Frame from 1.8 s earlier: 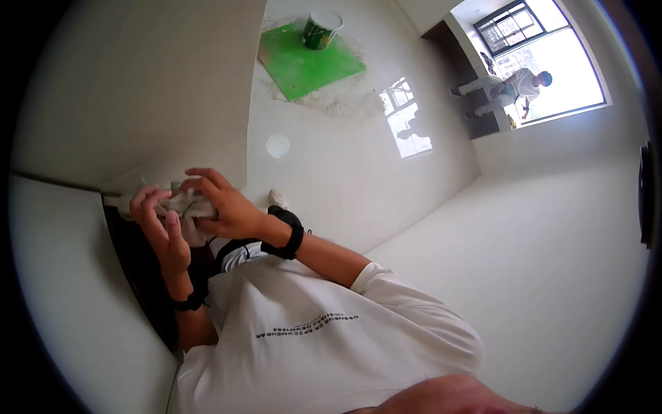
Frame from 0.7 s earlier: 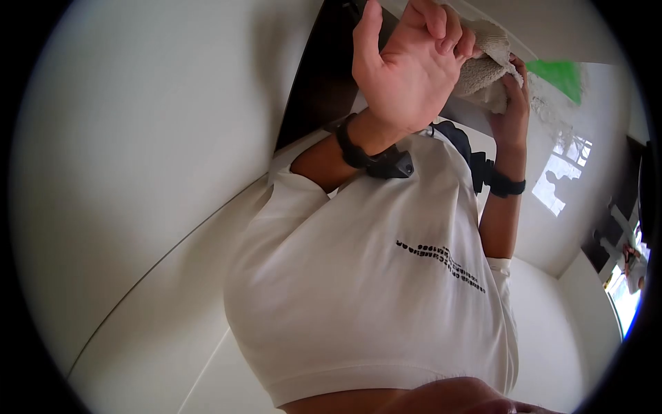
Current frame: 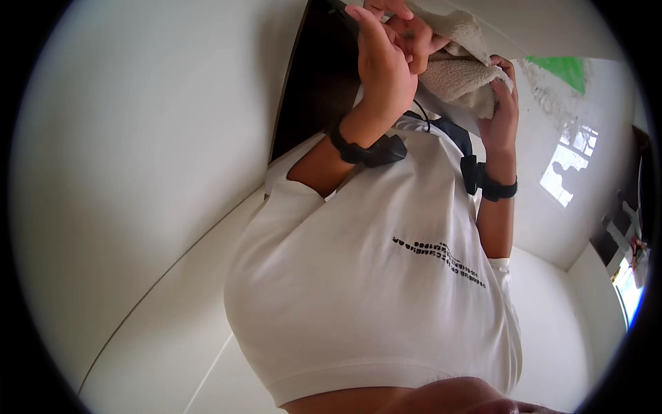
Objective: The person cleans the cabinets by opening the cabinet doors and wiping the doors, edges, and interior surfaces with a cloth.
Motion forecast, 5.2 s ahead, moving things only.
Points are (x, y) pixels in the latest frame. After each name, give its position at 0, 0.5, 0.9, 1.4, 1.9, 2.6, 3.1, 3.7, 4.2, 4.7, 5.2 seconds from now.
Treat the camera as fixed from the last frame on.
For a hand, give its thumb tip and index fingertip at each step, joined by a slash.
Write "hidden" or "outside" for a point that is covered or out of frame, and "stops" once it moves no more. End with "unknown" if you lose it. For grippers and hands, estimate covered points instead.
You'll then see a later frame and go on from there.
beige cleaning cloth: (460, 67) (465, 49) (438, 68) (433, 26) (421, 56) (420, 84) (401, 61) (424, 53) (431, 56) (415, 104) (421, 114)
left hand: (333, 11)/(405, 12) (458, 73)/(445, 10) (402, 9)/outside outside outside outside outside outside outside outside outside
right hand: (493, 79)/(489, 60) (479, 68)/(475, 54) (436, 103)/(441, 80) (426, 74)/(418, 28) (438, 98)/(426, 62) (419, 141)/(370, 76) (381, 99)/(348, 26) (398, 97)/(373, 38) (402, 97)/(380, 35) (426, 126)/(390, 73) (440, 139)/(425, 99)

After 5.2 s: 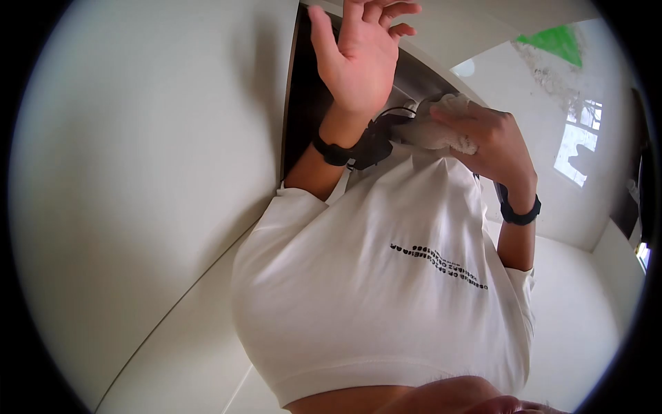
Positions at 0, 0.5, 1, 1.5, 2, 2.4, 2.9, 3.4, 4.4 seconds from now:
beige cleaning cloth: (434, 124) (433, 80) (427, 20) (481, 75) (419, 70) (436, 59) (474, 96) (511, 123) (500, 98)
left hand: (319, 26)/outside (425, 87)/(414, 50) (422, 36)/(408, 17) (472, 93)/(470, 62) (493, 145)/(506, 106) (515, 119)/(520, 90) (445, 16)/(444, 19) (478, 26)/(456, 25) (467, 14)/(456, 9)
right hand: (454, 145)/(436, 109) (459, 113)/(479, 63) (484, 84)/(485, 65) (493, 89)/(510, 62) (497, 125)/(497, 105) (492, 109)/(502, 74) (495, 110)/(499, 84) (517, 137)/(521, 116) (513, 112)/(521, 90)

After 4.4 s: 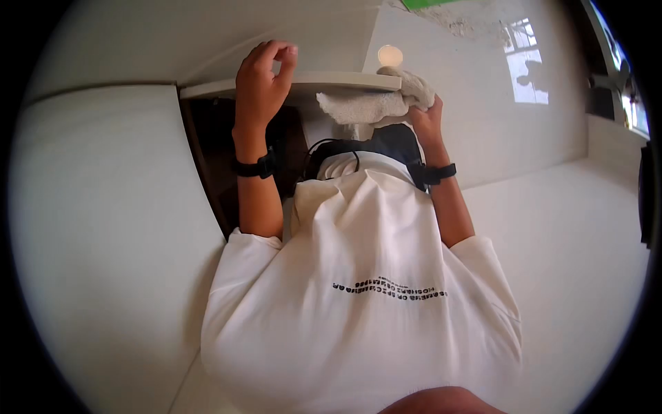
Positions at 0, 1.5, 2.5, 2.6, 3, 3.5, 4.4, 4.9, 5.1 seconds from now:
beige cleaning cloth: (388, 98) (366, 73) (343, 64) (345, 60) (387, 72) (394, 67) (389, 84) (385, 94) (383, 99)
short white cabinet door: (305, 83) (305, 83) (305, 83) (305, 83) (305, 83) (305, 83) (324, 99) (299, 65) (299, 65)
left hand: (300, 52)/(294, 51) (344, 59)/(343, 34) (328, 35)/(315, 29) (331, 28)/(320, 24) (369, 36)/(362, 35) (404, 121)/(392, 114) (416, 111)/(381, 104) (415, 117)/(372, 100) (400, 107)/(351, 104)
right hand: (405, 105)/(406, 80) (391, 89)/(392, 54) (361, 92)/(353, 49) (362, 85)/(351, 44) (410, 85)/(401, 57) (406, 76)/(376, 50) (394, 72)/(368, 75) (433, 110)/(399, 91) (420, 100)/(390, 86)

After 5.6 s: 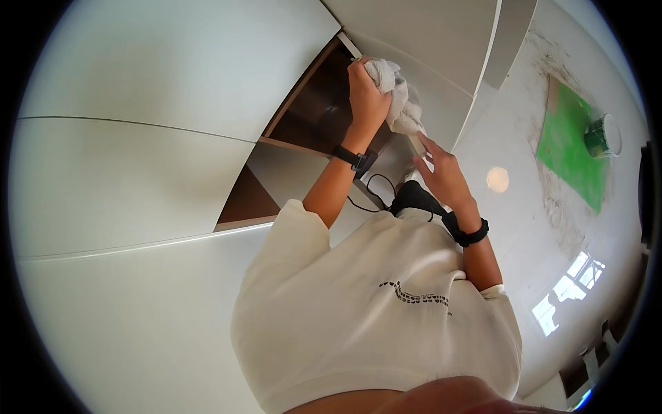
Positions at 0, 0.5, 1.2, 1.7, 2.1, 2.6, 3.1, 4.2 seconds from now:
beige cleaning cloth: (396, 95) (365, 59) (398, 119) (397, 123) (427, 132) (428, 149) (421, 152) (456, 179)
short white cabinet door: (398, 140) (392, 128) (372, 84) (375, 86) (375, 86) (375, 86) (375, 86) (405, 105)
left hand: (386, 77)/(369, 59) (348, 43)/(341, 26) (404, 119)/(381, 98) (399, 135)/(401, 98) (424, 126)/(422, 102) (409, 81)/(405, 88) (401, 78)/(395, 81) (416, 92)/(417, 112)
right hand: (416, 161)/(421, 136) (412, 157)/(415, 138) (424, 160)/(430, 148) (396, 144)/(396, 130) (418, 164)/(413, 148) (426, 173)/(425, 169) (418, 178)/(421, 175) (460, 172)/(472, 150)

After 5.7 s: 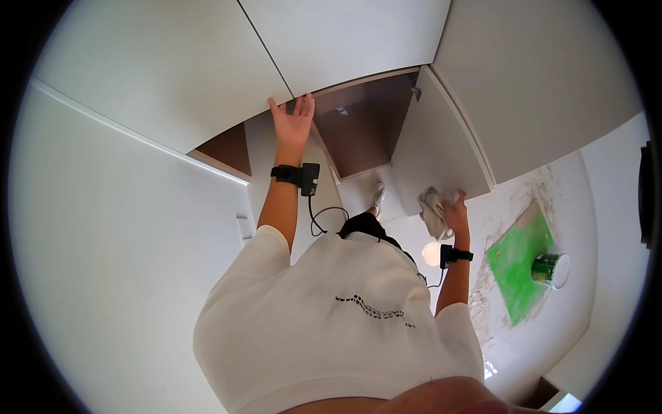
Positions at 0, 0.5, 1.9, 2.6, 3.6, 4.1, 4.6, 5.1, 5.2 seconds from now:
beige cleaning cloth: (433, 213) (429, 226) (430, 258) (427, 257) (394, 207) (446, 183) (430, 175) (443, 188) (457, 183)
tall white cabinet door: (346, 31) (346, 31) (356, 52) (354, 54) (423, 16) (503, 3) (477, 35) (478, 75) (478, 75)
left hand: (268, 99)/(286, 96) (276, 97)/(291, 95) (290, 96)/(297, 89) (293, 105)/(300, 100) (381, 174)/(395, 180) (412, 179)/(422, 175) (411, 206)/(417, 152) (428, 197)/(437, 159) (437, 188)/(448, 147)
right hand: (444, 200)/(457, 188) (442, 213)/(454, 205) (446, 251)/(447, 248) (443, 247)/(443, 244) (380, 233)/(412, 214) (427, 194)/(478, 185) (418, 168)/(489, 155) (424, 185)/(481, 160) (433, 188)/(501, 157)

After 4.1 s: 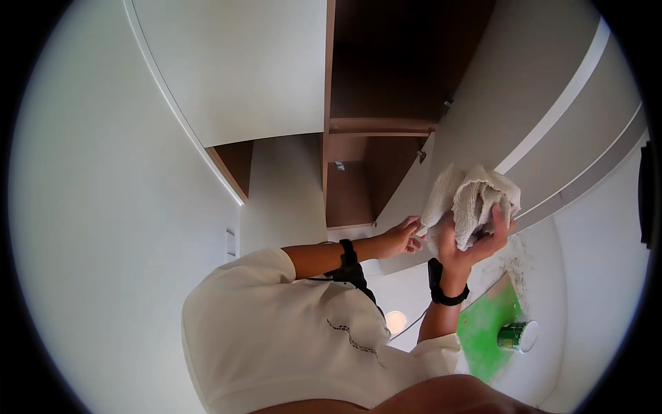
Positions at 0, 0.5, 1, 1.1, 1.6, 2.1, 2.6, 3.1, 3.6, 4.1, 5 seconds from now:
beige cleaning cloth: (471, 204) (454, 203) (456, 220) (469, 216) (431, 199) (462, 205) (434, 176) (459, 194) (455, 201) (450, 196) (445, 196)
tall white cabinet door: (517, 88) (500, 107) (497, 134) (497, 134) (497, 134) (505, 156) (506, 172) (521, 166) (517, 171) (507, 185) (504, 187)
left hand: (417, 222)/(423, 223) (422, 239)/(431, 196) (437, 232)/(446, 204) (450, 222)/(460, 191) (439, 192)/(445, 177) (468, 178)/(461, 163) (444, 171)/(450, 171) (471, 161)/(470, 169) (461, 168)/(462, 182) (451, 169)/(451, 176) (451, 178)/(444, 186)
right hand: (452, 215)/(496, 201) (443, 199)/(499, 187) (441, 217)/(487, 200) (453, 214)/(505, 193) (483, 211)/(503, 209) (501, 212)/(509, 210) (517, 217)/(524, 218) (494, 221)/(542, 212) (497, 219)/(531, 214) (493, 220)/(509, 217) (492, 223)/(493, 231)

